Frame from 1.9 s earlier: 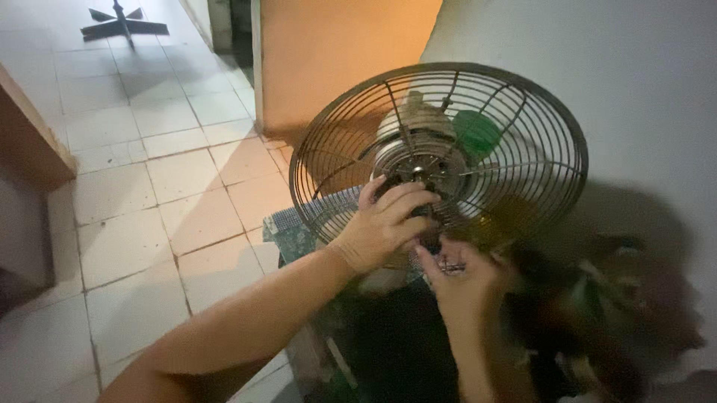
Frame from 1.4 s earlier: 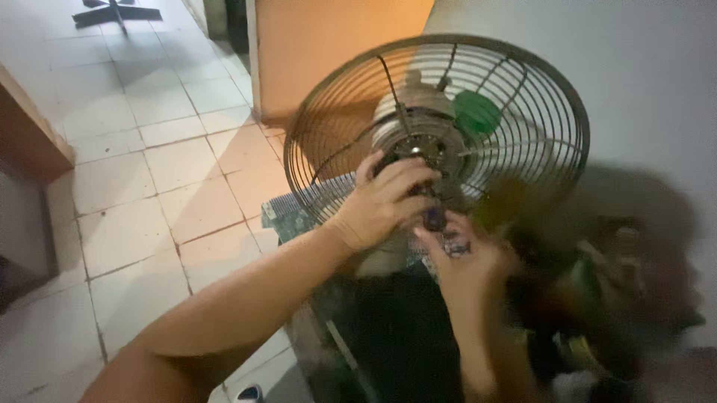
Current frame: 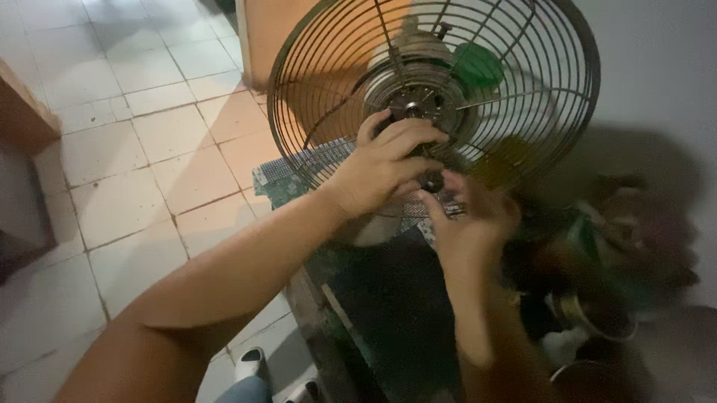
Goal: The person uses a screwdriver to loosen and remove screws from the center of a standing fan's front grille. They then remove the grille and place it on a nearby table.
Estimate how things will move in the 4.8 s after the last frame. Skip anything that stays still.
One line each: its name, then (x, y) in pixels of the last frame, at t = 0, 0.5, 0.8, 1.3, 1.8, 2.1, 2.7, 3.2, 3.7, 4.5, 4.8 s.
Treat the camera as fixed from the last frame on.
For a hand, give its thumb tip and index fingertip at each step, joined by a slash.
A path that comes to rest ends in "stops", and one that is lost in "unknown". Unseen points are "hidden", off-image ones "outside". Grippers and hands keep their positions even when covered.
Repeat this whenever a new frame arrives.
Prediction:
blue-handled screwdriver: (431, 180) (435, 177) (436, 178) (435, 180) (436, 177) (433, 174) (433, 170) (430, 171) (435, 165) (440, 177) (437, 170)
left hand: (413, 193)/(437, 170) (419, 187)/(434, 165) (425, 185)/(431, 162) (418, 188)/(437, 164) (421, 187)/(438, 161) (419, 181)/(425, 162) (416, 182)/(420, 161) (375, 161)/(398, 163) (378, 148)/(416, 150) (385, 146)/(423, 151) (385, 145)/(424, 153)
right hand: (420, 195)/(447, 180) (431, 192)/(449, 177) (420, 186)/(452, 176) (420, 201)/(444, 172) (435, 197)/(443, 169) (421, 191)/(447, 177) (417, 190)/(449, 166) (424, 185)/(441, 164) (438, 195)/(433, 166) (441, 196)/(446, 172) (437, 200)/(440, 180)

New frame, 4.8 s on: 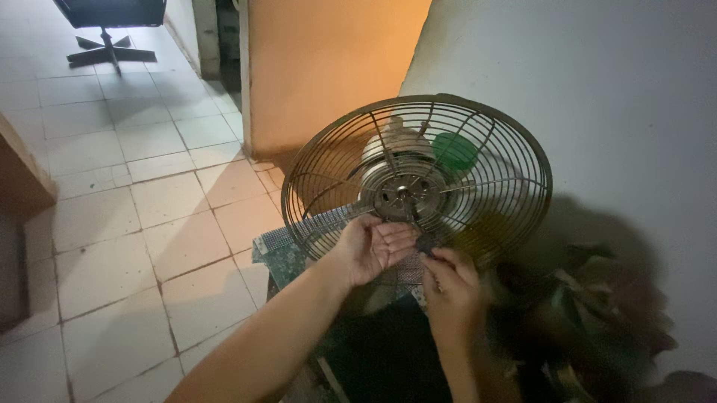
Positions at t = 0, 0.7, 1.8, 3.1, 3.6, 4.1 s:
blue-handled screwdriver: (426, 245) (444, 251) (440, 252) (438, 259) (439, 289) (432, 354)
left hand: (379, 221)/(413, 227) (379, 219)/(412, 226) (381, 219)/(413, 229) (386, 215)/(410, 228) (399, 266)/(408, 263) (384, 363)/(391, 343)
right hand: (427, 272)/(428, 254) (442, 257)/(451, 240) (438, 261)/(446, 243) (437, 269)/(444, 251) (440, 301)/(452, 283) (430, 367)/(439, 351)

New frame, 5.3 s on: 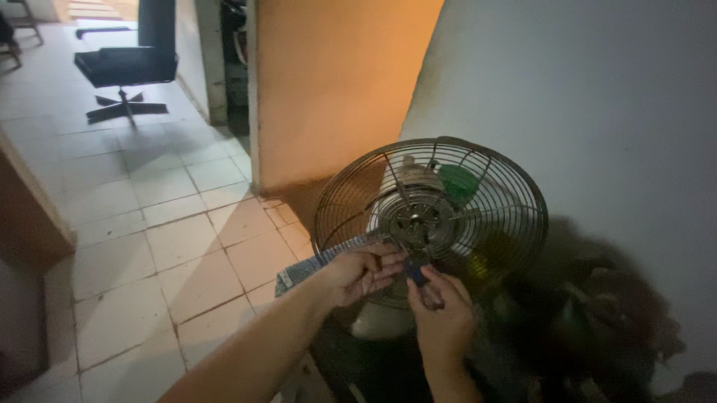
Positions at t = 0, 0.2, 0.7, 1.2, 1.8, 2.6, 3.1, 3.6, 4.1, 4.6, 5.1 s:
blue-handled screwdriver: (417, 275) (418, 265) (413, 259) (408, 261) (407, 250) (410, 255) (409, 257) (410, 257) (409, 251) (414, 248) (413, 261)
round wire fan grille: (428, 222) (428, 222) (428, 222) (428, 222) (428, 222) (425, 239) stops
left hand: (378, 272)/(398, 248) (378, 263)/(398, 239) (378, 258)/(400, 239) (377, 261)/(403, 243) (378, 260)/(402, 247) (373, 250)/(394, 243) (376, 249)/(394, 242) (378, 247)/(396, 239) (383, 244)/(403, 241) (383, 242)/(403, 240) (387, 249)/(404, 241)
right hand: (411, 287)/(425, 271) (413, 274)/(426, 259) (408, 270)/(422, 257) (403, 274)/(411, 260) (404, 274)/(406, 254) (415, 281)/(411, 263) (407, 280)/(405, 263) (400, 276)/(402, 259) (406, 266)/(413, 257) (400, 266)/(410, 257) (411, 272)/(418, 252)

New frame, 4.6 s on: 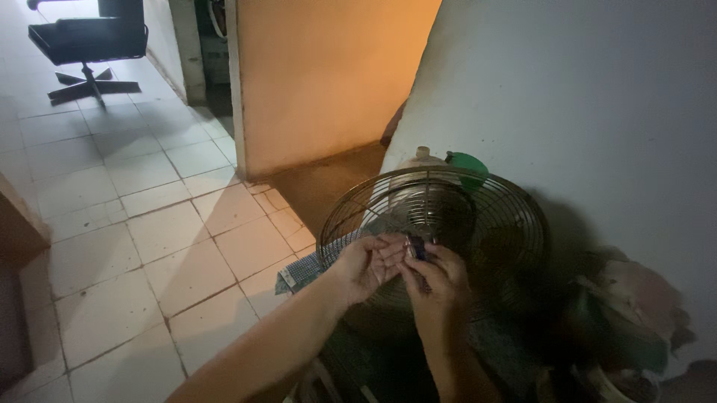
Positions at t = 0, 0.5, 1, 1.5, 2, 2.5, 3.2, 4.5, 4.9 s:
blue-handled screwdriver: (418, 251) (417, 265) (415, 253) (413, 250) (413, 252) (405, 250) (410, 262) (404, 258) (400, 250)
left hand: (383, 243)/(404, 240) (388, 249)/(405, 242) (384, 248)/(400, 238) (384, 248)/(400, 239) (382, 247)/(399, 238) (380, 248)/(398, 241) (382, 245)/(398, 239) (382, 258)/(395, 237) (382, 254)/(395, 233)
right hand: (403, 270)/(413, 261) (414, 276)/(421, 255) (408, 279)/(411, 263) (415, 276)/(415, 252) (407, 270)/(407, 256) (404, 279)/(397, 261) (401, 274)/(408, 253) (403, 267)/(408, 249) (396, 268)/(396, 252)

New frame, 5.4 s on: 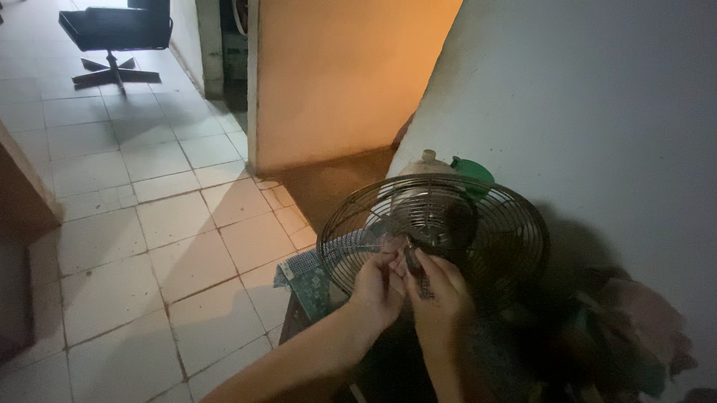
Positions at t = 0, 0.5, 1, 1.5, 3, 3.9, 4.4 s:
blue-handled screwdriver: (414, 264) (413, 254) (412, 252) (414, 252) (412, 282) (404, 260) (405, 255)
left hand: (391, 252)/(403, 240) (391, 250)/(406, 237) (390, 250)/(402, 241) (378, 243)/(398, 246) (382, 248)/(401, 242) (378, 242)/(397, 240) (374, 246)/(395, 241)
right hand: (412, 277)/(419, 253) (409, 274)/(408, 259) (411, 275)/(410, 255) (415, 273)/(414, 257) (406, 281)/(406, 269) stops

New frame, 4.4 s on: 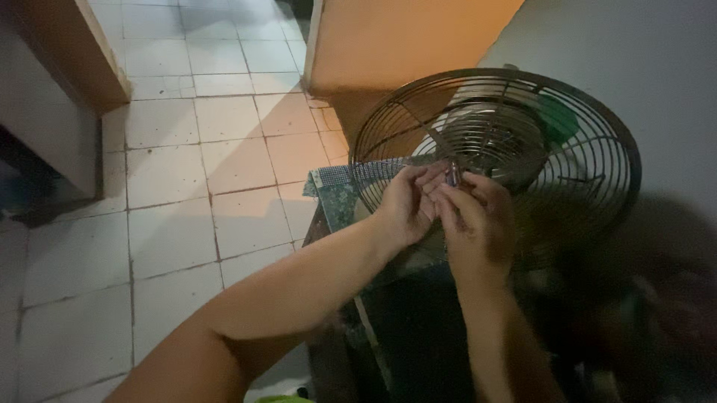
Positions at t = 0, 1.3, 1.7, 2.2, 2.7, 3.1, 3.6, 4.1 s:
left hand: (419, 169)/(443, 167) (430, 158)/(450, 158) (432, 158)/(443, 163) (427, 163)/(448, 165) stops
right hand: (443, 205)/(448, 187) (450, 193)/(452, 175) (455, 197)/(453, 169) (448, 195)/(451, 175) (449, 202)/(455, 180) (445, 202)/(454, 183) (446, 205)/(453, 185) (447, 200)/(452, 178)

